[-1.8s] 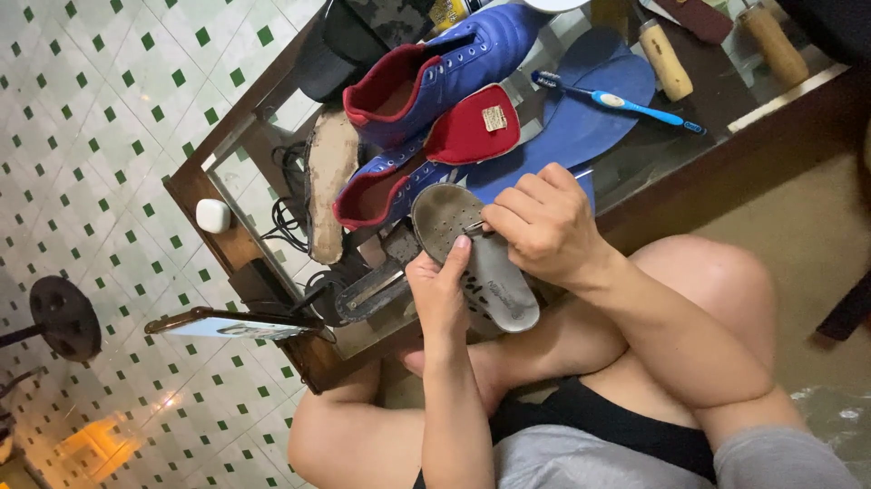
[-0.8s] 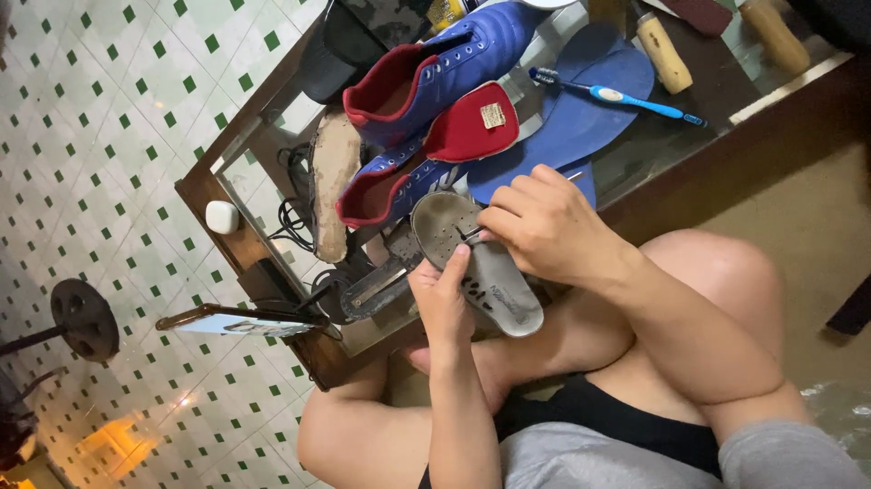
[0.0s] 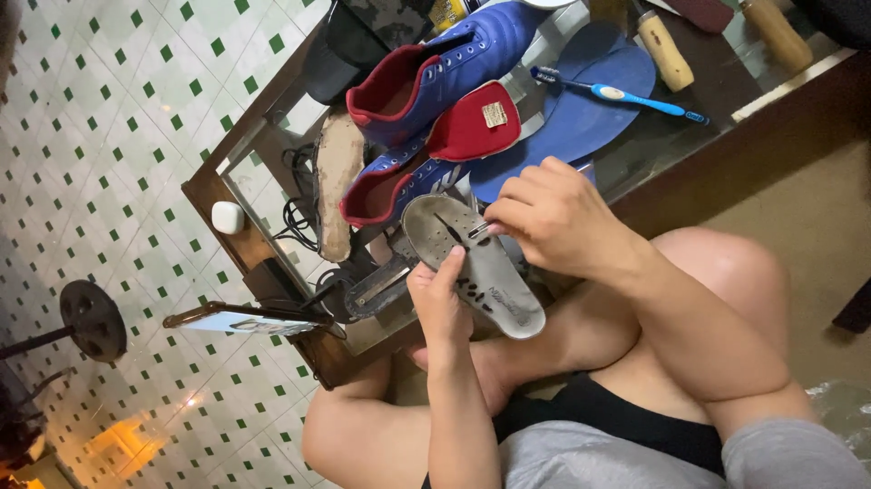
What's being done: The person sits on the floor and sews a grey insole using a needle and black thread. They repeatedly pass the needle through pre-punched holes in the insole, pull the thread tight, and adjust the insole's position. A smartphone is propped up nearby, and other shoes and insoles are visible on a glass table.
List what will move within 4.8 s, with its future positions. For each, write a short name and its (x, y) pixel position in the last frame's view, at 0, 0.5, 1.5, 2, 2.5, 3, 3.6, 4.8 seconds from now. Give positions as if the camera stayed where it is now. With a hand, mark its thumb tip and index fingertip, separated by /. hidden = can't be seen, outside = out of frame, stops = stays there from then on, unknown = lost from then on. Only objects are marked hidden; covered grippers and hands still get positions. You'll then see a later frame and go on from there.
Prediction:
slim metal needle tool (tweezers): (528, 205) (527, 208) (529, 208) (537, 201) (548, 196) (541, 192) (560, 158) (568, 180)
flat black thread: (455, 235) (466, 230) (469, 219) (465, 214) (474, 218) (480, 217) (508, 214) (507, 218)
left hand: (454, 248)/(457, 250) (461, 252)/(466, 257) stops
right hand: (480, 220)/(500, 217) (465, 222)/(501, 229) (469, 229)/(498, 227) (480, 211)/(498, 217) (490, 201)/(502, 212) (501, 191)/(508, 200) (533, 150)/(535, 155) (546, 179)/(550, 177)

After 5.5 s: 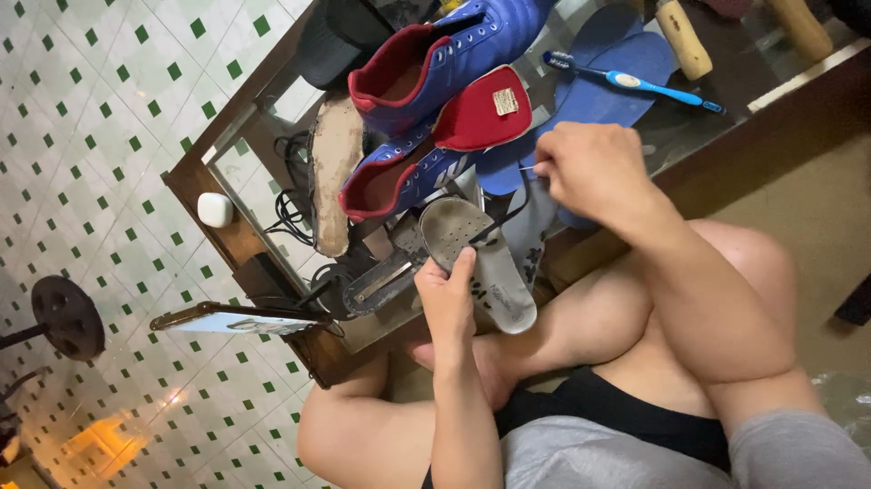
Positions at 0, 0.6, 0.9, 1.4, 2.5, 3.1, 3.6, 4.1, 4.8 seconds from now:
grey perforated insole with worn heel: (482, 265) (488, 263) (482, 267) (479, 268) (484, 270) (484, 271) (489, 272) (493, 280) (511, 309)
slim metal needle tool (tweezers): (568, 166) (563, 194) (538, 239) (532, 241) (537, 238) (537, 239) (531, 236) (562, 199) (542, 242)
flat black thread: (512, 213) (508, 261) (501, 283) (496, 289) (506, 275) (503, 271) (493, 280) (489, 287) (500, 279)
left hand: (468, 252)/(470, 249) (477, 261)/(475, 241) (475, 259)/(473, 250) (472, 262)/(472, 249) (475, 263)/(475, 259) (474, 265)/(473, 254) (481, 265)/(480, 244) (474, 272)/(481, 257) (509, 288)/(513, 291)
right hand: (545, 165)/(551, 167) (555, 213)/(547, 209) (510, 250)/(526, 257) (500, 254)/(525, 258) (505, 260)/(528, 260) (503, 256)/(526, 263) (498, 246)/(510, 259) (540, 211)/(534, 210) (519, 262)/(528, 269)

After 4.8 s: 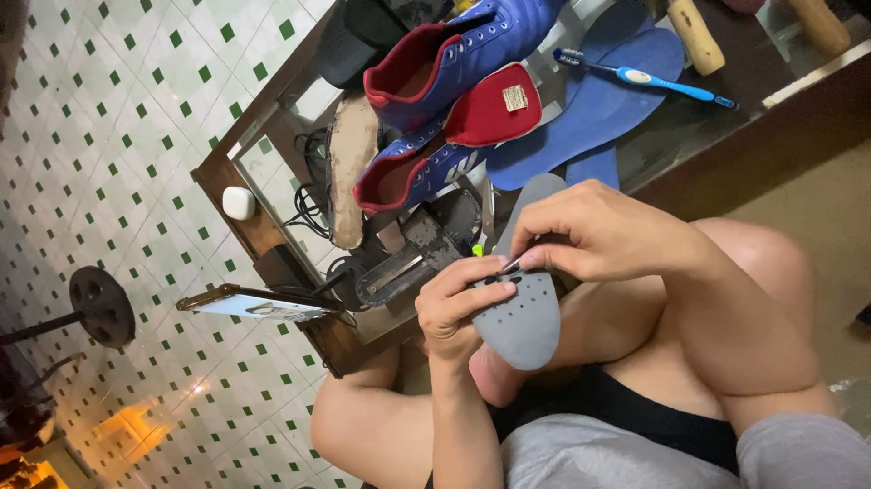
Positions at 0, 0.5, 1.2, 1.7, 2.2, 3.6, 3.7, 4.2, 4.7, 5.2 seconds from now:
grey perforated insole with worn heel: (514, 306) (518, 304) (524, 294) (520, 305) (522, 304) (541, 300) (535, 300) (524, 310) (454, 307) (458, 313)
slim metal needle tool (tweezers): (547, 239) (544, 241) (543, 221) (547, 217) (553, 236) (590, 139) (594, 135) (587, 182) (549, 253) (548, 256)
flat black thread: (505, 276) (503, 277) (504, 260) (504, 261) (508, 264) (537, 202) (540, 188) (555, 254) (505, 321) (507, 325)
left hand: (514, 284)/(517, 288) (515, 285)/(520, 286) (506, 275)/(522, 273) (517, 286)/(524, 289) (520, 286)/(522, 285) (525, 294)/(531, 280) (523, 289)/(519, 268) (511, 288)/(508, 278) (434, 320)/(481, 258) (456, 297)/(485, 256)
right hand: (524, 259)/(533, 266) (515, 265)/(533, 268) (504, 241)/(522, 250) (514, 237)/(527, 239) (521, 261)/(529, 268) (550, 148)/(555, 154) (554, 143)/(558, 147) (553, 223)/(555, 241) (502, 298)/(534, 302) (500, 306)/(532, 303)

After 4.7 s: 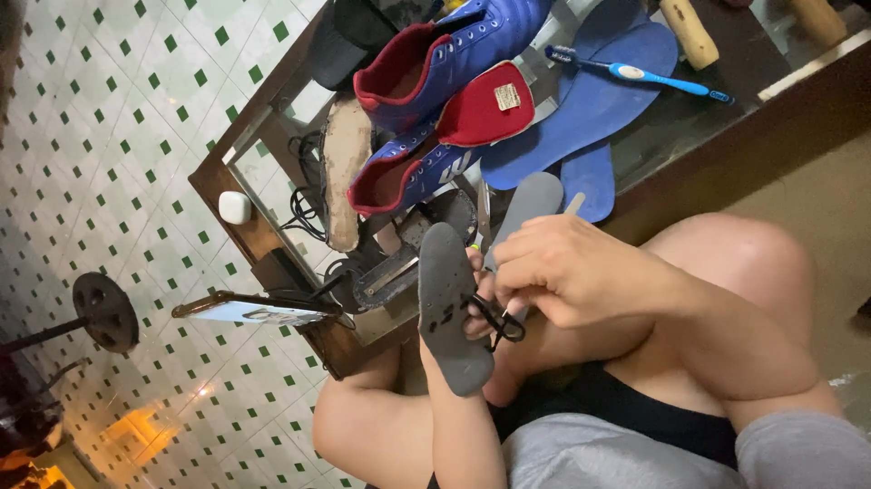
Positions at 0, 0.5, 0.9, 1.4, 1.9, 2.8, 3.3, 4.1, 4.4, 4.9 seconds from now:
grey perforated insole with worn heel: (449, 310) (453, 315) (455, 314) (463, 316) (465, 312) (488, 269) (476, 269) (477, 268) (480, 269) (494, 272)
slim metal needle tool (tweezers): (542, 255) (541, 258) (543, 258) (533, 256) (527, 247) (566, 226) (598, 142) (529, 229) stops
flat black thread: (499, 323) (501, 327) (504, 328) (510, 318) (501, 311) (479, 258) (469, 254) (471, 257) stops
left hand: (429, 323)/(475, 259) (451, 299)/(480, 257) (462, 256)/(476, 241) (464, 258)/(482, 252) (459, 258)/(479, 268) (457, 274)/(447, 255) (440, 272)/(431, 257) (443, 271)/(433, 256) (445, 272)/(435, 256) (468, 267)/(469, 246)
right hand: (495, 301)/(527, 306) (493, 310)/(526, 307) (500, 307)/(528, 305) (501, 286)/(515, 298) (488, 278)/(500, 289) (521, 267)/(498, 253) (561, 146)/(557, 144) (487, 228)/(494, 236) (495, 216)/(496, 242) (489, 230)/(497, 249)

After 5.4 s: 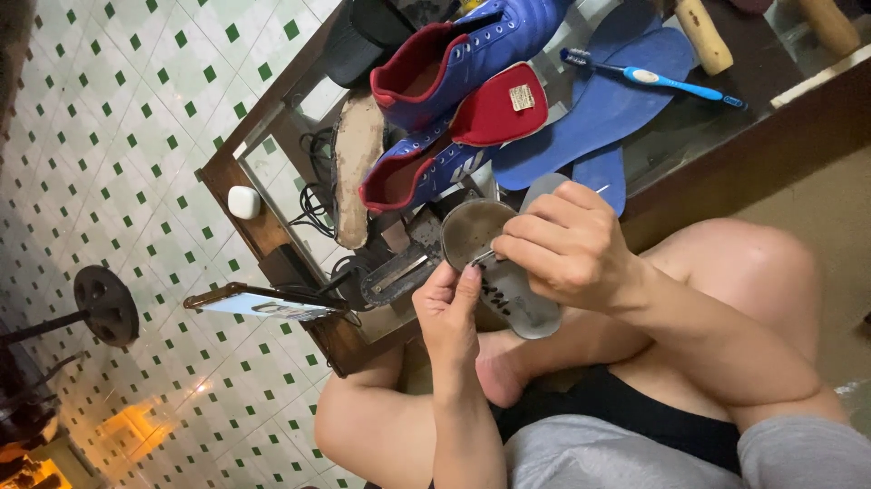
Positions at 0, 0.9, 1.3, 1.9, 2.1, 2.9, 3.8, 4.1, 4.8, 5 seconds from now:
slim metal needle tool (tweezers): (539, 225) (545, 226) (545, 225) (543, 240) (551, 241) (570, 268) (563, 240) (565, 233) (554, 233) (555, 227)
flat black thread: (479, 265) (477, 263) (480, 263) (476, 272) (483, 273) (495, 293) (517, 299) stops
right hand: (508, 229)/(502, 251) (506, 224)/(502, 243) (503, 223)/(508, 244) (494, 241)/(503, 256) (503, 239)/(512, 259) (510, 312)/(524, 311) (523, 255)/(517, 246) (528, 248)/(515, 238) (520, 249)/(504, 242) (506, 236)/(526, 255)

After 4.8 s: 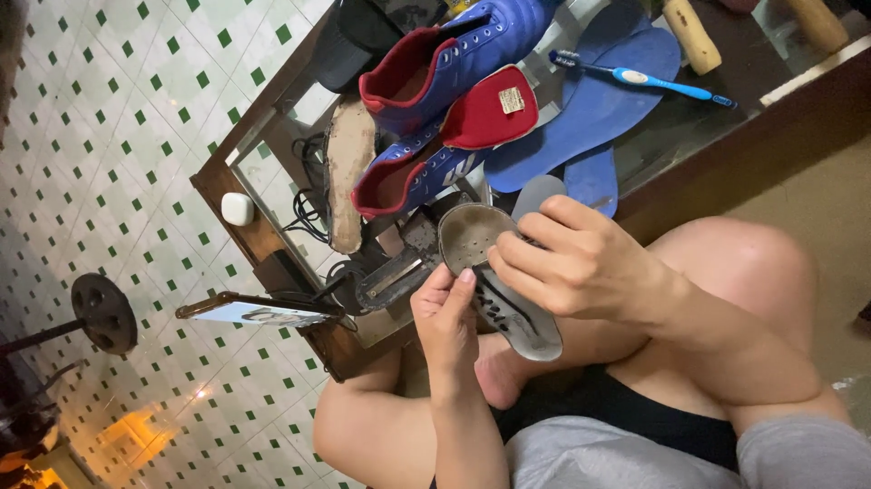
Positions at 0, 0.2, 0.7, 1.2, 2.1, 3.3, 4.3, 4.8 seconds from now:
slim metal needle tool (tweezers): (544, 235) (544, 228) (543, 228) (546, 233) (543, 239) (554, 238) (559, 232) (571, 253)
flat black thread: (506, 302) (509, 303) (507, 299) (502, 300) (481, 299) (480, 276) (497, 270) (483, 270)
right hand: (511, 251)/(495, 245) (494, 239)/(516, 257) (506, 228)/(509, 259) (496, 228)/(512, 251) (509, 248)/(502, 268) (499, 243)/(508, 256) (542, 248)/(532, 242) (528, 284)/(547, 287)

